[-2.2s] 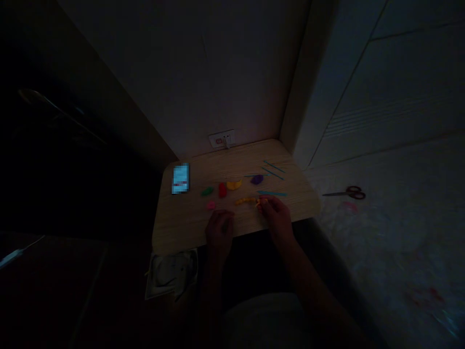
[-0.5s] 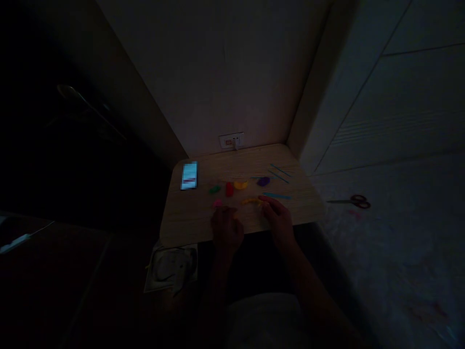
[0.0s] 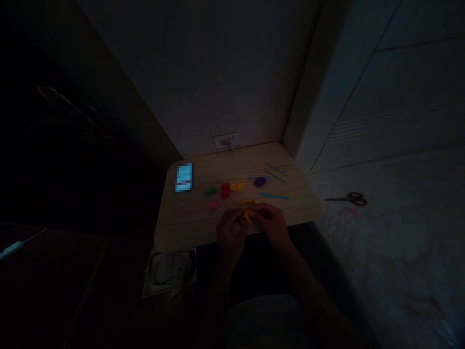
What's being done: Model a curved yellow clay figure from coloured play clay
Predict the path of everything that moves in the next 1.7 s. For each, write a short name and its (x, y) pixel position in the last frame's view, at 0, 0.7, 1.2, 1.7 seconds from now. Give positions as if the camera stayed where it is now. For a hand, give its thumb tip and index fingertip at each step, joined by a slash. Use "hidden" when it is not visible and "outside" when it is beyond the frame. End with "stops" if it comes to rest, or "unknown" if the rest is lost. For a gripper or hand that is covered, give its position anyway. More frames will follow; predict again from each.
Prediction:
small yellow clay ball: (248, 214) (247, 218) (249, 224) (253, 218)
left hand: (247, 218)/(246, 210) (246, 220)/(243, 222) (252, 226)/(247, 227) (239, 216)/(239, 215)
right hand: (247, 212)/(250, 209) (247, 216)/(248, 216) (247, 214)/(248, 213) (255, 207)/(251, 210)

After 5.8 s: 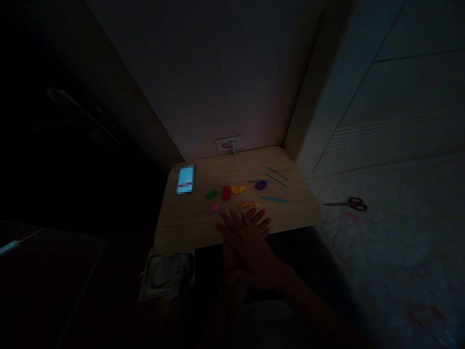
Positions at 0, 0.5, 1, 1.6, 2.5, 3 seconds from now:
right hand: (219, 278)/(215, 225) (223, 274)/(220, 216) (236, 234)/(233, 200) (253, 227)/(248, 219) (255, 228)/(255, 222) (255, 231)/(253, 218)

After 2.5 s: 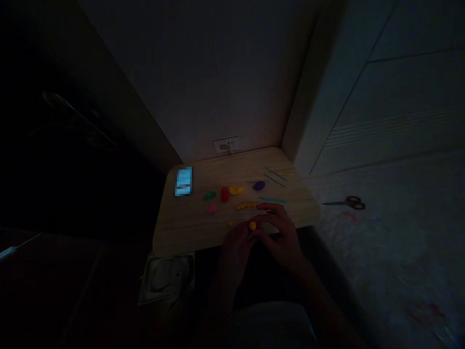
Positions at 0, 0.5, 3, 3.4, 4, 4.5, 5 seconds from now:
small yellow clay ball: (253, 226) (253, 227) hidden hidden (219, 217) (234, 211) (235, 210)
left hand: (247, 226)/(252, 225) (250, 228)/(251, 227) (237, 225)/(261, 213) unknown
right hand: (254, 229)/(253, 223) (254, 232)/(251, 219) (232, 251)/(233, 210) (239, 267)/(233, 222) (269, 225)/(263, 216) (268, 224)/(260, 223) (248, 211)/(244, 207)

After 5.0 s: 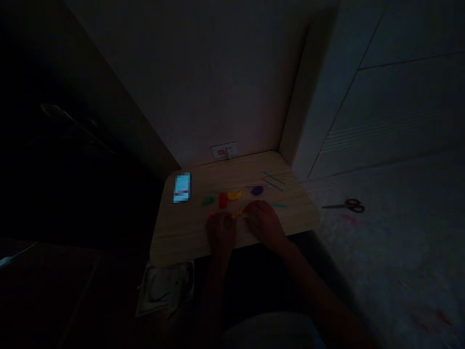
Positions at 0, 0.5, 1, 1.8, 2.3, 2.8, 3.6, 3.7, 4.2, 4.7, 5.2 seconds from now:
left hand: (233, 218)/(232, 217) (233, 218)/(234, 219) (234, 217)/(233, 218) (234, 217)/(233, 217) (235, 219)/(233, 214) (237, 218)/(235, 213) (236, 218)/(236, 216) (237, 218)/(237, 216) (237, 218)/(236, 217) (234, 221)/(231, 216) (229, 230)/(230, 227)
right hand: (247, 217)/(243, 213) (239, 215)/(235, 213) (239, 214)/(236, 213) (239, 216)/(235, 216) (242, 214)/(236, 211) (266, 207)/(259, 204) (255, 211)/(250, 208) (255, 211)/(250, 207) (253, 212)/(249, 209) (253, 211)/(249, 206) (253, 217)/(252, 212)

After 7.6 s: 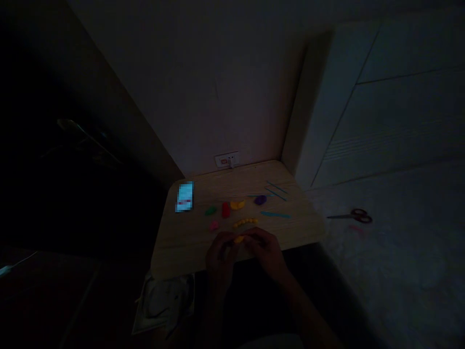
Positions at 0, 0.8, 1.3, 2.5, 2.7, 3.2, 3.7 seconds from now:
left hand: (239, 243)/(236, 239) (238, 243)/(236, 241) (235, 239)/(234, 237) (238, 240)/(235, 240) (239, 241)/(238, 243) (240, 241)/(242, 247) (240, 240)/(242, 233)
right hand: (244, 238)/(242, 238) (241, 243)/(240, 245) (242, 242)/(240, 245) (243, 240)/(243, 237) (246, 238)/(245, 239) (244, 238)/(248, 254) (240, 243)/(241, 247)

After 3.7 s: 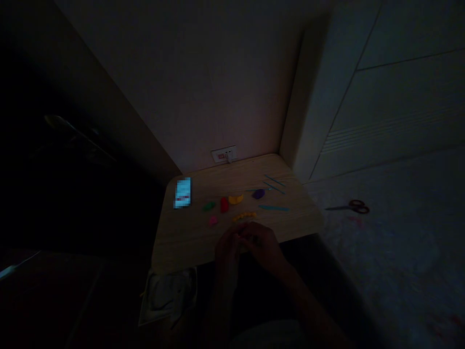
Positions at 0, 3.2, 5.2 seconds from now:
right hand: (238, 237)/(239, 240) (205, 286)/(203, 237) (209, 285)/(206, 234)

